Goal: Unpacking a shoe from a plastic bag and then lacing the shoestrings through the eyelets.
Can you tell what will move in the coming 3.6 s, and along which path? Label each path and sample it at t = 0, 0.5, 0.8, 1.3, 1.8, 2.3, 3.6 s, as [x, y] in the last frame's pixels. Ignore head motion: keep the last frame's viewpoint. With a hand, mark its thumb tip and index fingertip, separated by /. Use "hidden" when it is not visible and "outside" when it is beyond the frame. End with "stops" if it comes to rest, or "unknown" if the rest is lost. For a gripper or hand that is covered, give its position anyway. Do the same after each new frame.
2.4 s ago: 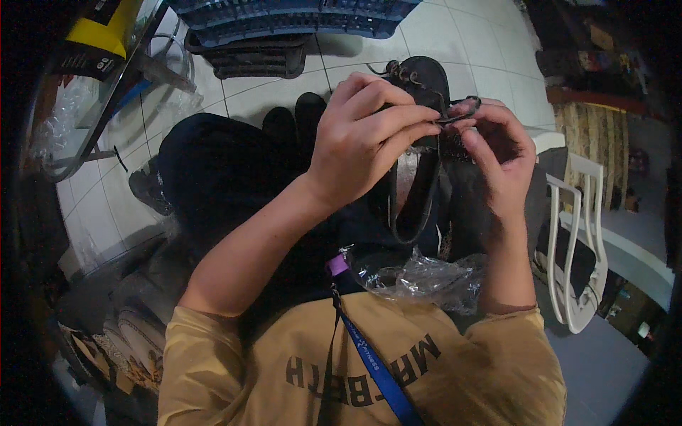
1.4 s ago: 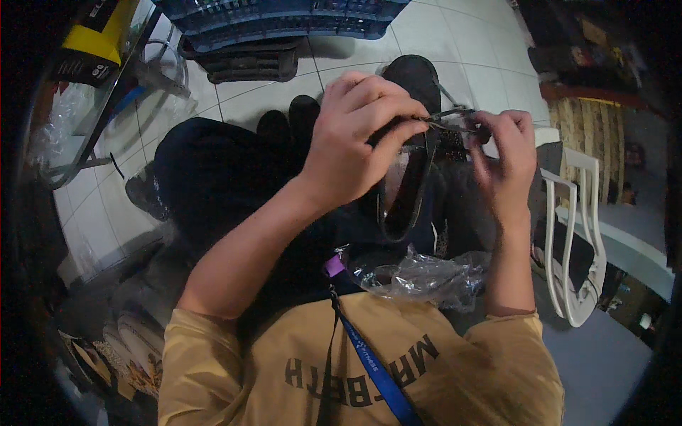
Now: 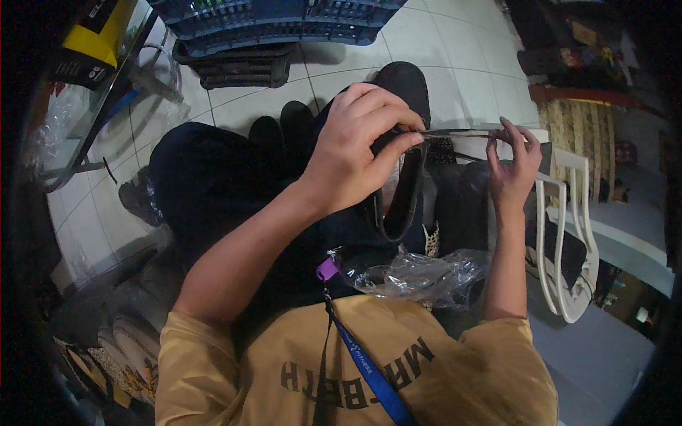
dark gray shoelace: [452, 133] [453, 132] [426, 143] [430, 137] [445, 129] [452, 130] [427, 135]
left hand: [409, 139]/[412, 126] [410, 139]/[412, 125] [407, 132]/[410, 120] [404, 137]/[410, 122] [406, 138]/[411, 123] [395, 137]/[401, 125] [403, 139]/[409, 126]
right hand: [492, 141]/[504, 123] [492, 142]/[497, 136] [500, 162]/[504, 158] [438, 140]/[436, 111] [499, 135]/[495, 117] [523, 140]/[526, 126] [449, 135]/[447, 109]

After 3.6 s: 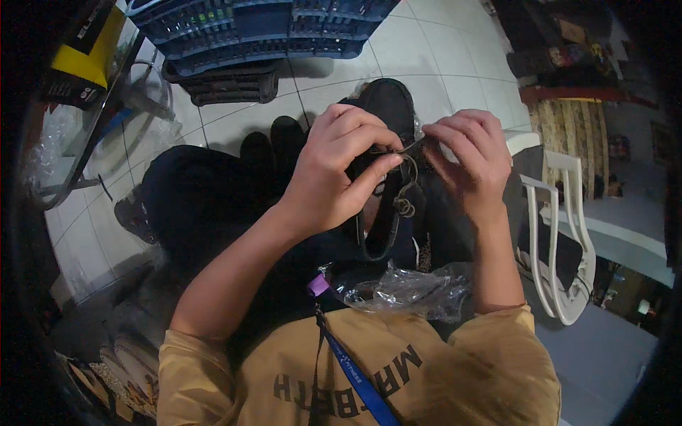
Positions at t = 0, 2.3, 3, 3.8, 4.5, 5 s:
dark gray shoelace: [409, 151] [436, 154] [439, 151] [442, 153] [405, 155] [414, 146]
right hand: [433, 149]/[429, 124] [504, 155]/[512, 153] [514, 159]/[519, 149] [527, 159]/[532, 148] [431, 150]/[432, 125] [452, 129]/[453, 112]

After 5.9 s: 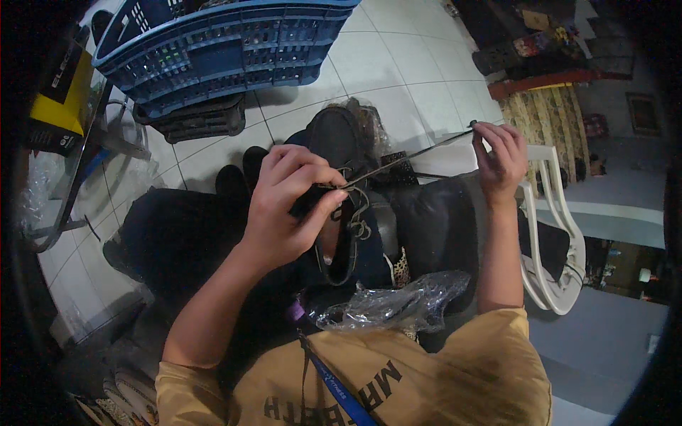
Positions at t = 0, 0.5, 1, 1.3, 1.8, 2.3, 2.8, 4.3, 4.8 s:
black boat shoe: [336, 198] [337, 199] [340, 198] [337, 197] [340, 195] [336, 199] [334, 198] [346, 164] [344, 168]
dark gray shoelace: [400, 162] [408, 163] [421, 166] [423, 165] [374, 176] [360, 166] [363, 175] stops
left hand: [336, 194]/[336, 183] [333, 194]/[334, 182] [335, 196]/[339, 183] [331, 195]/[339, 183] [336, 196]/[346, 183] [337, 197]/[347, 182] [340, 189]/[343, 175] [345, 124]/[340, 120] [343, 141]/[336, 132]
right hand: [475, 135]/[477, 122] [496, 137]/[500, 128] [528, 134]/[534, 127] [540, 135]/[541, 124] [466, 119]/[459, 104] [357, 137]/[359, 131] [356, 164]/[354, 154] [370, 307]/[370, 298] [389, 182]/[387, 165]

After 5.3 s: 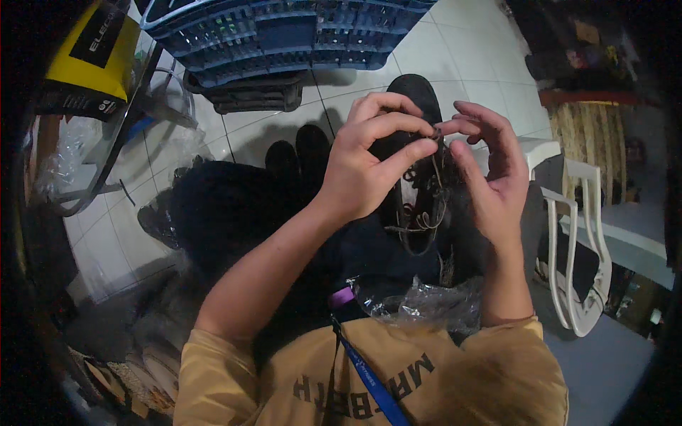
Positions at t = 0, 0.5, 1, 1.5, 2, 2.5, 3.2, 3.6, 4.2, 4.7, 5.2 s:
dark gray shoelace: [436, 165] [435, 157] [442, 157] [455, 145] [434, 159] [442, 149] [467, 154] [478, 156] [475, 154] [476, 177] [497, 161]
left hand: [426, 149]/[422, 132] [423, 148]/[425, 133] [420, 145]/[423, 131] [423, 152]/[425, 137] [419, 143]/[413, 131] [422, 144]/[418, 132] [416, 141]/[411, 129] [409, 138]/[405, 127] [409, 137]/[405, 127] [409, 137]/[405, 128] [400, 134]/[398, 127]
right hand: [450, 142]/[453, 109] [446, 152]/[446, 126] [452, 173]/[463, 161] [490, 149]/[485, 110] [497, 98]/[508, 67] [452, 166]/[458, 154] [517, 190]/[522, 177] [542, 193]/[547, 183] [537, 190]/[538, 183] [550, 241]/[542, 245] [577, 237]/[580, 213]

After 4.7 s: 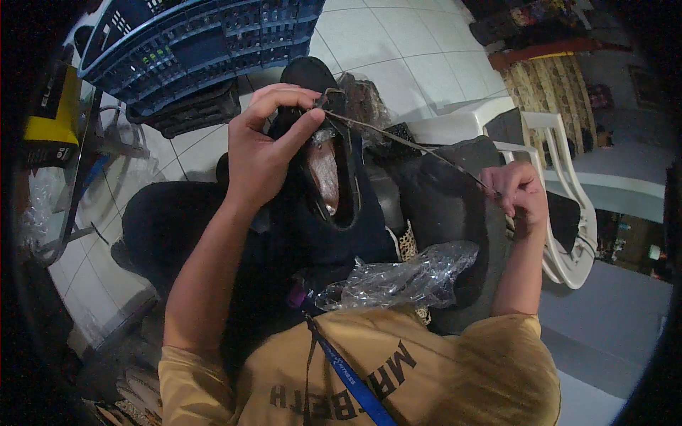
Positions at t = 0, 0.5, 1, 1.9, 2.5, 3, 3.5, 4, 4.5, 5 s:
dark gray shoelace: [400, 140] [416, 115] [422, 111] [423, 117] [431, 119] [428, 119] [414, 121] [401, 122] [340, 110] [337, 111]
left hand: [316, 115]/[311, 107] [308, 116]/[305, 109] [312, 116]/[308, 107] [317, 118]/[311, 108] [314, 119]/[311, 109] [310, 120]/[307, 110] [326, 121]/[316, 110] [322, 120]/[314, 110] [324, 126]/[320, 111] [329, 129]/[326, 115]
right hand: [509, 193]/[502, 199] [539, 181]/[537, 154] [549, 136]/[542, 122] [569, 143]/[551, 118] [580, 142]/[564, 114] [581, 140]/[564, 110] [569, 131]/[558, 101] [553, 137]/[542, 106] [345, 127]/[343, 109] [347, 119]/[348, 106]

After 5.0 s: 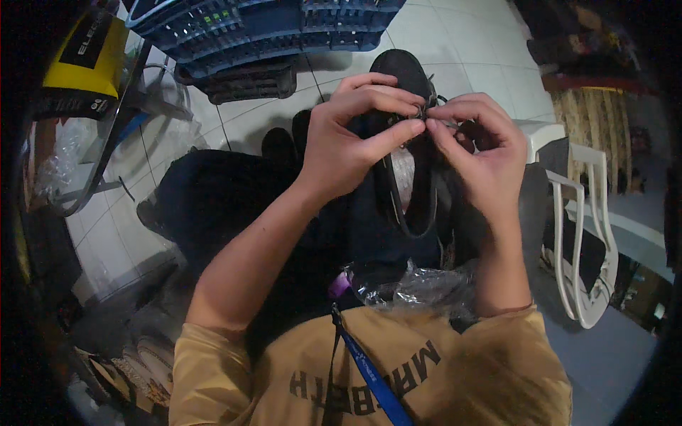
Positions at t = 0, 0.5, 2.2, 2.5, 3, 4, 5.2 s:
dark gray shoelace: [424, 114] [423, 113] [399, 96] [364, 86] [405, 106] [410, 98] [382, 100]
left hand: [412, 130]/[412, 115] [407, 122]/[412, 101] [358, 86]/[349, 48] [256, 62]/[253, 32] [295, 73]/[288, 52] [367, 114]/[397, 97] [318, 103]/[327, 96]
right hand: [434, 124]/[438, 112] [435, 122]/[439, 115] [418, 118]/[423, 93] [415, 118]/[421, 91] [423, 129]/[427, 92] [417, 112]/[425, 90] [400, 110]/[418, 74]

